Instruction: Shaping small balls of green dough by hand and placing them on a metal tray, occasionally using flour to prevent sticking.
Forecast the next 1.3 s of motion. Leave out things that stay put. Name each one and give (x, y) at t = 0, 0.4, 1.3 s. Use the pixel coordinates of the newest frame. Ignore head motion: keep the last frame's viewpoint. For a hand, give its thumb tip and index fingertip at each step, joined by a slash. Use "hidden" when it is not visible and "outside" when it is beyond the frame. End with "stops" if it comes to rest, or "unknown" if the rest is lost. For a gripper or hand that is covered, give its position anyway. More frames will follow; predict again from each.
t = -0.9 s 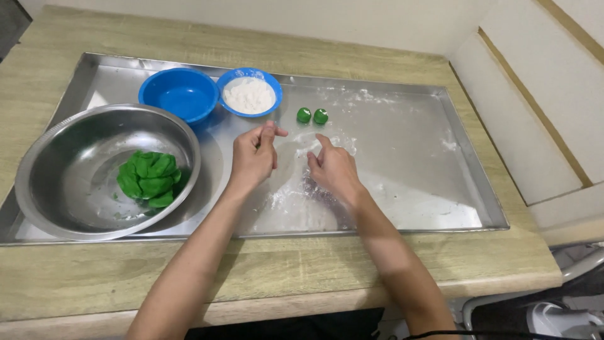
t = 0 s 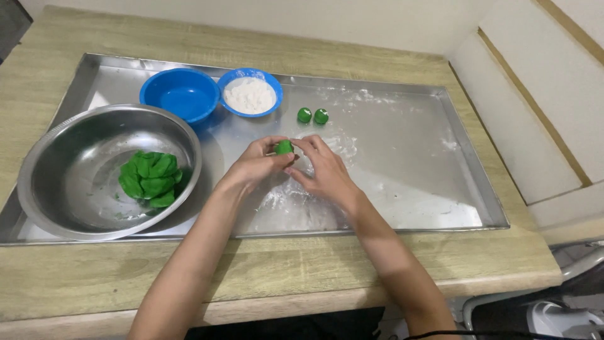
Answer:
small green dough ball: (284, 148) (299, 160) (323, 157)
left hand: (295, 159)/(287, 143) (296, 154)/(297, 161) (291, 157)/(297, 153)
right hand: (291, 171)/(290, 141) (294, 169)/(292, 149) (319, 135)/(313, 144)

